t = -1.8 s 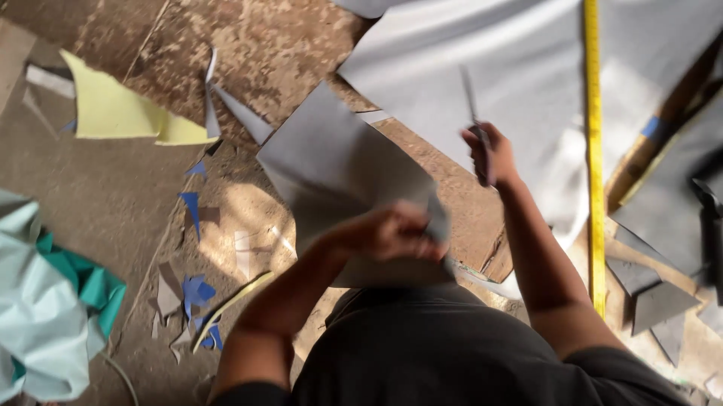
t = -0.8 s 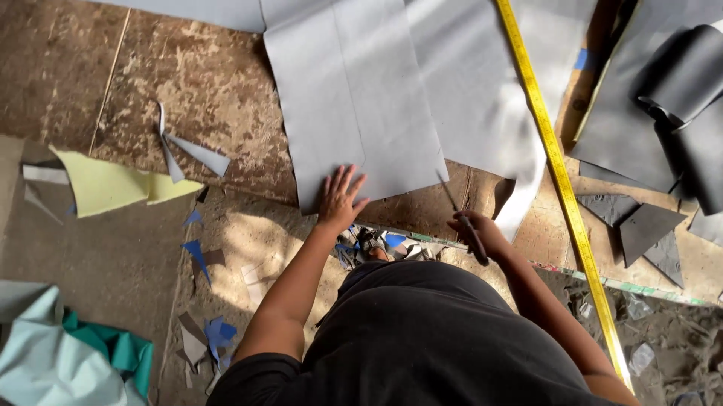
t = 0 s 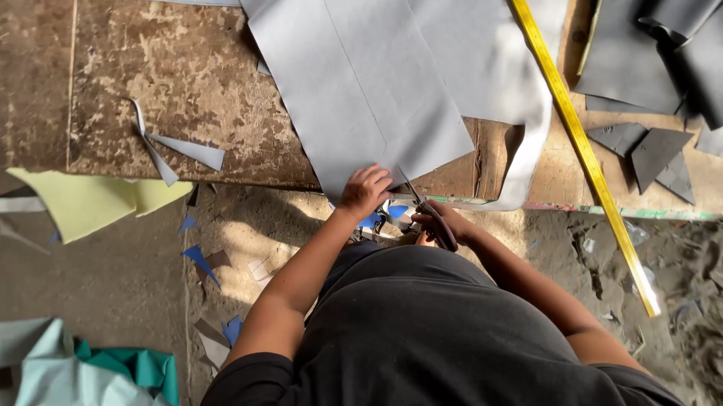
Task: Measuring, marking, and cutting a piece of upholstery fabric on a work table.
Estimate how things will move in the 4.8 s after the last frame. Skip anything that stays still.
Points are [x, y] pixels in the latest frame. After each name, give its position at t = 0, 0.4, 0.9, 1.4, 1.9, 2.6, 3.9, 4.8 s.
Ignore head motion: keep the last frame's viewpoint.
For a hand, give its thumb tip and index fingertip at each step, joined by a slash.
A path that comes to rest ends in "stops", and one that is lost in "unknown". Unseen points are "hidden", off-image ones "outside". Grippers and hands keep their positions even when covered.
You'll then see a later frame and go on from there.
large scissors with dark handles: [425, 208] [407, 219] [404, 215] [404, 213] [398, 212] [395, 201] [373, 169] [360, 142]
grey upholstery fabric panel: [356, 85] [354, 97] [352, 107] [357, 110] [356, 113] [348, 118] [334, 115] [314, 125]
left hand: [393, 192]/[393, 181] [382, 200]/[381, 198] [380, 201]/[378, 201] [380, 199]/[378, 202] [381, 213]/[378, 215] [374, 238]/[370, 236] [351, 224]/[349, 232] [336, 239]/[318, 255]
right hand: [412, 217]/[416, 211] [393, 219]/[402, 221] [390, 213]/[400, 218] [392, 209]/[398, 219] [385, 205]/[393, 220] [383, 191]/[390, 203] [359, 159]/[368, 183] [342, 132]/[357, 151]

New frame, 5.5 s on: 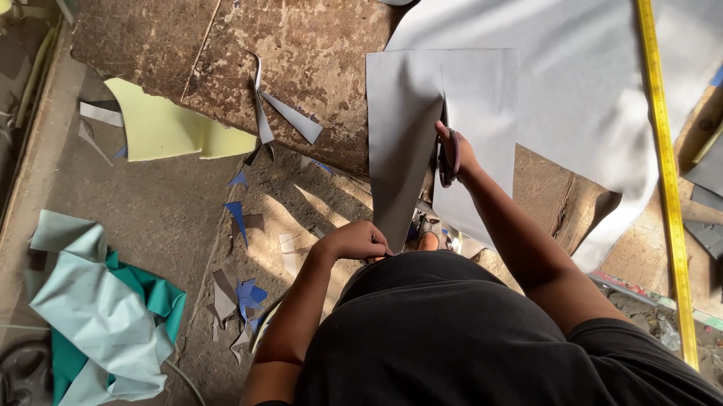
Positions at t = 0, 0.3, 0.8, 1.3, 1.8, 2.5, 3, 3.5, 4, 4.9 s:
large scissors with dark handles: [446, 138] [448, 119] [451, 93] [448, 75] [422, 86] [425, 93] [417, 99] [396, 114] [347, 207] [427, 178]
grey upholstery fabric panel: [416, 141] [410, 138] [404, 138] [398, 135] [392, 144] [377, 154] [369, 172] [365, 176] [338, 223] [348, 203]
left hand: [380, 252]/[381, 264] [373, 253]/[384, 257] [372, 253]/[380, 256] [369, 254]/[378, 253] [368, 255]/[378, 255] [357, 264]/[365, 263] [350, 272]/[352, 275] [356, 247]/[347, 232] [362, 242]/[342, 190] [354, 200]/[333, 192]
right hand: [435, 121]/[436, 142] [434, 103]/[435, 130] [435, 72]/[437, 100] [435, 48]/[439, 80] [421, 102]/[434, 94] [423, 111]/[433, 95] [418, 111]/[423, 96] [394, 129]/[400, 108] [347, 234]/[338, 195] [408, 196]/[423, 155]

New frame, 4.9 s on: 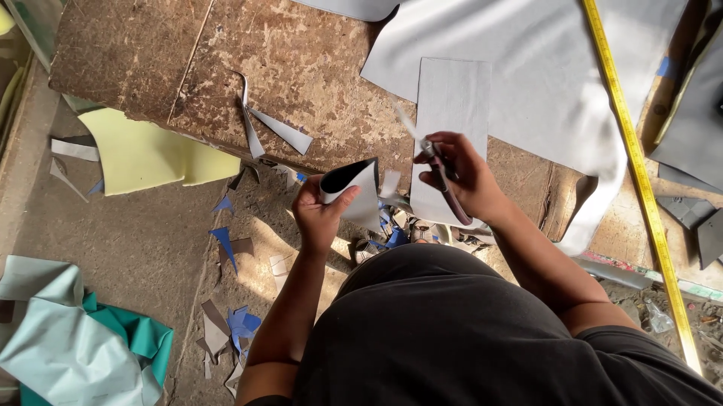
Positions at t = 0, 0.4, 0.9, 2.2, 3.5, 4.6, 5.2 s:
large scissors with dark handles: [433, 158] [420, 173] [423, 175] [414, 199] [443, 245] [423, 245] [466, 136]
grey upholstery fabric panel: [356, 194] [378, 206] [374, 208] [370, 230] [375, 243] [356, 222] [394, 170]
left hand: [361, 191]/[340, 184] [379, 201]/[363, 187] [341, 187]/[350, 189] [373, 203]/[370, 202] [314, 183]/[324, 190] [301, 193]/[299, 192] [354, 219]/[366, 184]
right hand: [416, 178]/[427, 138] [398, 191]/[417, 155] [397, 190]/[418, 157] [407, 228]/[407, 182] [431, 271]/[410, 251] [421, 270]/[400, 244] [428, 177]/[437, 127]

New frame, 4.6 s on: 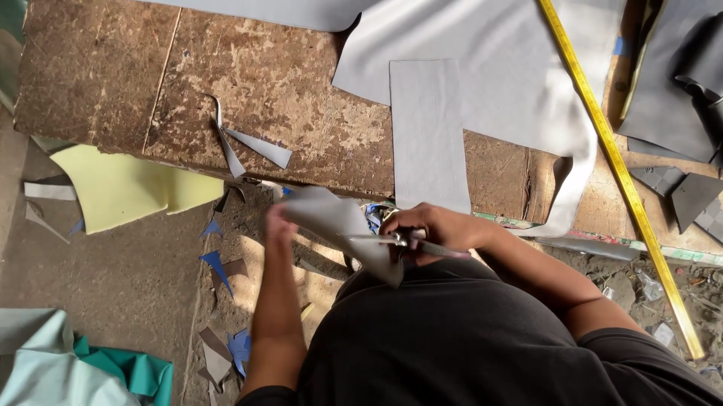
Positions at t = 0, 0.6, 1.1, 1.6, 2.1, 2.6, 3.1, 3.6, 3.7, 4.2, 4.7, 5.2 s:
large scissors with dark handles: [407, 240] [435, 130] [398, 190] [413, 185] [427, 175] [432, 164] [432, 161] [408, 184] [413, 181] [452, 156] [526, 137] [536, 161]
grey upholstery fabric panel: [341, 228] [374, 169] [370, 220] [375, 202] [373, 213] [370, 212] [365, 207] [375, 233] [382, 230] [399, 213] [352, 143] [312, 85]
grey upholstery fabric panel: [429, 135] [429, 135] [429, 135] [429, 135] [429, 135] [429, 135] [429, 135] [429, 135] [429, 135] [429, 135] [429, 135] [438, 118]
left hand: [285, 206]/[283, 206] [337, 224]/[345, 188] [341, 224]/[367, 182] [377, 214]/[339, 185] [372, 225]/[340, 189] [348, 215]/[333, 200] [327, 209]/[322, 196] [362, 197]/[362, 198] [372, 192]/[371, 191] [399, 155]/[396, 155] unknown
right hand: [408, 266]/[384, 242] [404, 174]/[407, 125] [360, 223]/[372, 186] [371, 207]/[392, 170] [386, 200]/[406, 162] [385, 194]/[406, 157] [384, 191]/[406, 156] [402, 218]/[400, 172] [405, 212]/[406, 168] [439, 179]/[447, 148] [503, 148]/[523, 130] [513, 169]/[531, 153]

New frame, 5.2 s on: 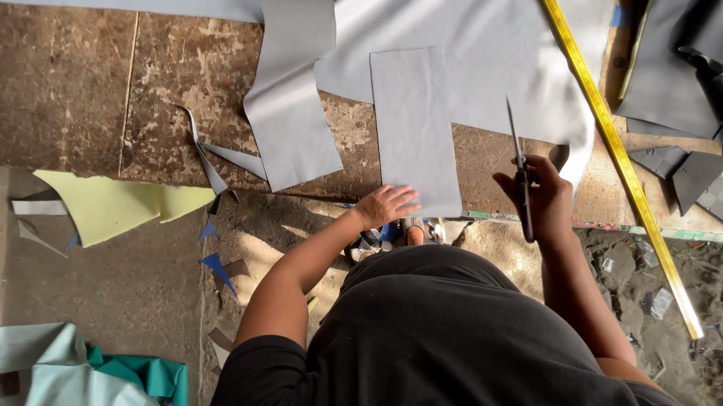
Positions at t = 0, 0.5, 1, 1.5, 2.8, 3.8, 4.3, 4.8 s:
large scissors with dark handles: [521, 169] [479, 177] [442, 168] [441, 186] [439, 186] [446, 172] [445, 170] [416, 206]
grey upholstery fabric panel: [415, 133] [421, 210] [397, 220] [377, 209] [371, 220] [374, 202] [375, 205] [362, 224]
left hand: [406, 207]/[421, 204] [398, 195]/[406, 195] [385, 263]/[386, 268] [334, 206]/[340, 201] [368, 208]/[358, 204] [342, 184]/[345, 177] [345, 187]/[340, 173] [343, 190]/[349, 187]
right hand: [498, 178]/[516, 161] [456, 193]/[467, 170] [417, 180]/[431, 176] [428, 207]/[418, 170] [389, 210]/[417, 174] [399, 190]/[428, 159] [402, 188]/[428, 160] [400, 232]/[405, 193]

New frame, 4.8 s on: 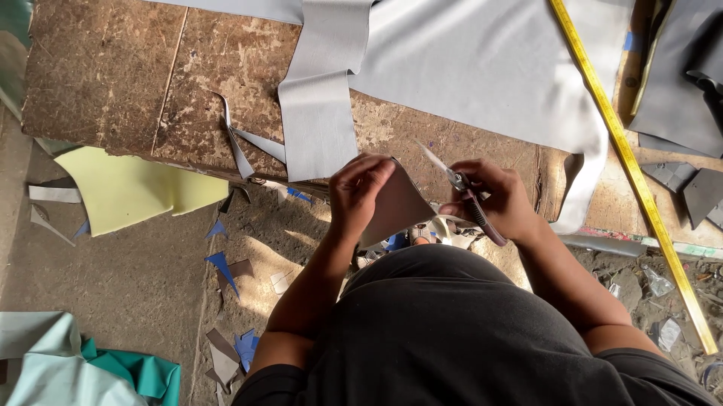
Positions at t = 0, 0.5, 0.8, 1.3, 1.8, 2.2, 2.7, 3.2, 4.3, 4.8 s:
large scissors with dark handles: [460, 184] [459, 186] [467, 183] [394, 186] [429, 217] [464, 139] [435, 180] [483, 180] [437, 196] [432, 210]
grey upholstery fabric panel: [398, 206] [407, 217] [408, 217] [380, 211] [347, 216] [267, 109] [405, 189] [390, 212] [359, 234] [348, 241]
left hand: [391, 164]/[396, 162] [409, 180]/[410, 179] [410, 177]/[413, 176] [367, 179]/[373, 197] [295, 187]/[298, 189] [289, 180]/[231, 146] [399, 232]/[385, 158] [389, 215]/[385, 210] [335, 214]/[339, 215] [324, 213]/[327, 210]
right hand: [441, 209]/[450, 171] [441, 211]/[452, 174] [448, 202]/[457, 173] [388, 211]/[378, 182] [426, 256]/[406, 230] [450, 191]/[438, 130] [404, 214]/[415, 174] [416, 205]/[454, 158] [387, 218]/[413, 185] [382, 229]/[406, 196]

